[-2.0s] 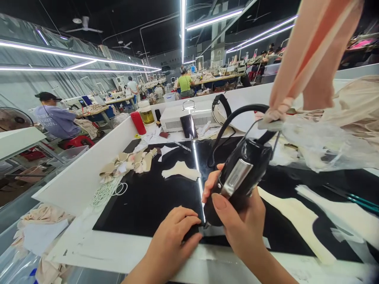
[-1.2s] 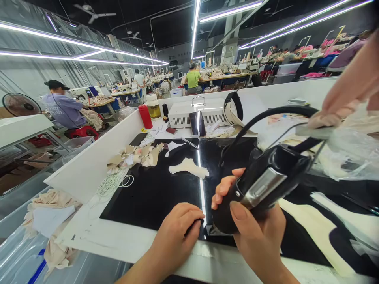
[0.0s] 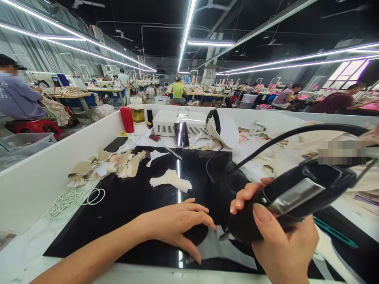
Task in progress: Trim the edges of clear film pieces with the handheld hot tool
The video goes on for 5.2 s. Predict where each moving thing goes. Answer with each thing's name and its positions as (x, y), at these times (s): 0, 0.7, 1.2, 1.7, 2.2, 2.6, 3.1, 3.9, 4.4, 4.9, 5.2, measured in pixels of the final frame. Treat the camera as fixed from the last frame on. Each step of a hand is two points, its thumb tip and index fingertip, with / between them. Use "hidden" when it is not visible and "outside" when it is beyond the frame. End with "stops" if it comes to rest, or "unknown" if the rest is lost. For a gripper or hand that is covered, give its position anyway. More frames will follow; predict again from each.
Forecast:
black handheld hot cutting tool: (287, 200) (271, 193) (269, 200) (267, 207) (260, 213) (279, 204) (300, 208) (274, 201) (283, 202) (284, 203) (278, 205)
translucent shaped film piece: (218, 247) (217, 247) (215, 249) (207, 251) (200, 254) (213, 246) (213, 243) (207, 231) (210, 234) stops
left hand: (204, 265)/(223, 234) (206, 280)/(222, 233) (201, 281)/(224, 231) outside/(226, 219) outside/(223, 228) (202, 282)/(210, 242) (193, 254)/(189, 251) (201, 233)/(210, 222) outside/(224, 236) stops
right hand: (249, 198)/(261, 184) (233, 195)/(245, 182) (233, 203)/(244, 187) (232, 214)/(238, 193) (229, 217)/(234, 198) (241, 207)/(250, 189) (265, 204)/(275, 190) (240, 196)/(255, 186) (245, 198)/(259, 190) (245, 198)/(262, 188) (241, 199)/(255, 188)

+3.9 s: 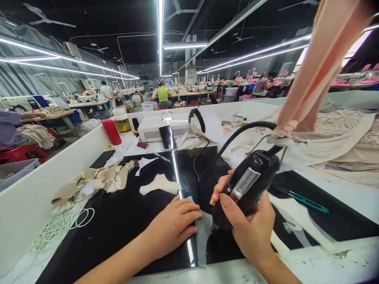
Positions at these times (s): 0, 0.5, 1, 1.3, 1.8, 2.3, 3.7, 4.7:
black handheld hot cutting tool: (245, 188) (253, 187) (253, 188) (249, 191) (251, 199) (255, 206) (273, 181) (262, 196)
translucent shaped film piece: (203, 229) (205, 232) (204, 234) (204, 234) (203, 235) (203, 237) (211, 237) (211, 239)
left hand: (197, 233)/(205, 219) (218, 280)/(218, 230) (215, 281)/(219, 229) (216, 281)/(220, 230) (215, 280)/(220, 229) (216, 277)/(217, 231) (203, 240)/(209, 230) (211, 268)/(220, 239)
right hand: (217, 190)/(229, 178) (222, 190)/(233, 181) (222, 190)/(235, 178) (218, 192)/(230, 179) (221, 205)/(229, 186) (226, 214)/(232, 193) (245, 185)/(256, 175) (230, 202)/(238, 184)

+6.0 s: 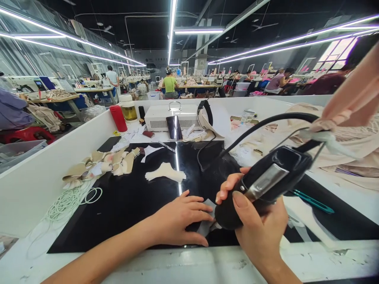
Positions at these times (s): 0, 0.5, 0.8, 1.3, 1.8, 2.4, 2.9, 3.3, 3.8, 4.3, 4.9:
black handheld hot cutting tool: (262, 186) (258, 191) (261, 191) (269, 189) (288, 182) (292, 182) (290, 184) (285, 183) (295, 185) (289, 184) (288, 181)
translucent shaped film piece: (207, 219) (204, 223) (204, 224) (205, 223) (210, 219) (212, 219) (214, 219) stops
left hand: (213, 251)/(217, 225) (214, 258)/(217, 226) (213, 260)/(217, 226) (211, 264)/(214, 229) (214, 262)/(219, 229) (213, 260)/(217, 231) (213, 259)/(215, 231) (212, 258)/(215, 231) (211, 257)/(214, 231) (208, 240)/(214, 226) (216, 240)/(224, 225)
right hand: (230, 189)/(241, 174) (226, 194)/(236, 176) (228, 195)/(238, 176) (233, 190)/(244, 175) (245, 179)/(261, 171) (247, 178)/(262, 172) (247, 180)/(265, 174) (246, 180)/(259, 177) (252, 179)/(269, 175) (250, 179)/(262, 179) (247, 180)/(261, 178)

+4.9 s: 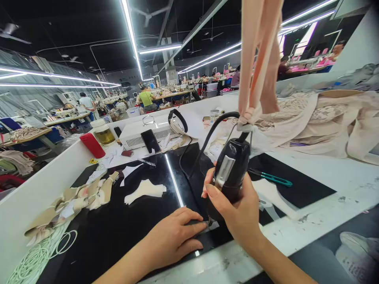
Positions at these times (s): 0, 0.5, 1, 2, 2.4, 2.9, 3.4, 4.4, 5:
black handheld hot cutting tool: (229, 177) (225, 181) (230, 182) (235, 168) (190, 157) stops
translucent shaped film piece: (200, 228) (200, 229) (201, 229) (196, 234) (184, 226) (191, 244) (193, 251) (142, 190) (145, 190)
left hand: (204, 248)/(209, 229) (205, 251)/(211, 229) (204, 249)/(209, 229) (189, 226)/(198, 219) (174, 216)/(174, 217) (188, 225)/(176, 226) (196, 239)/(177, 215) (143, 181)/(140, 176) (138, 188)/(139, 184)
right hand: (204, 182)/(215, 177) (202, 187)/(214, 180) (205, 186)/(215, 176) (204, 179)/(215, 169) (218, 179)/(228, 158) (181, 224)/(182, 209) (195, 232)/(193, 239) (147, 187)/(149, 181) (150, 243)/(150, 240)

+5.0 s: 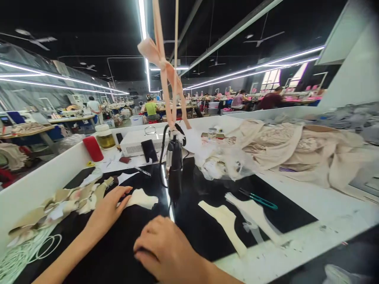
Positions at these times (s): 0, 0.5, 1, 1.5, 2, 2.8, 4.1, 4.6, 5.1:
translucent shaped film piece: hidden (223, 218) (223, 218) (223, 218) (223, 218) (218, 178) (213, 259) (198, 261) (193, 272)
left hand: (131, 196)/(132, 191) (200, 266)/(205, 269) (216, 250)/(222, 247) (216, 256)/(224, 246) (222, 251)/(229, 238) (230, 266)/(228, 237) (206, 243)/(201, 244) (190, 246)/(181, 247) (195, 249)/(184, 249)
right hand: (135, 255)/(135, 252) (232, 236)/(230, 238) (232, 232)/(230, 245) (234, 235)/(233, 247) (234, 229)/(234, 241) (228, 166)/(227, 171) unknown

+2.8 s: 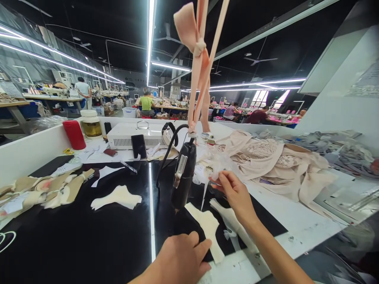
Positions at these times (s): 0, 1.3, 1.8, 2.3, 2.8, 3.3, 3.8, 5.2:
translucent shaped film piece: (208, 183) (193, 268) (178, 269) (172, 283) (158, 257) (164, 245) (162, 242) (152, 240)
left hand: (207, 271)/(208, 242) (188, 250)/(182, 250) (170, 252)/(161, 251) (176, 256)/(164, 256) (161, 238)/(160, 243) (149, 250)/(158, 247) (145, 255)/(154, 239) unknown

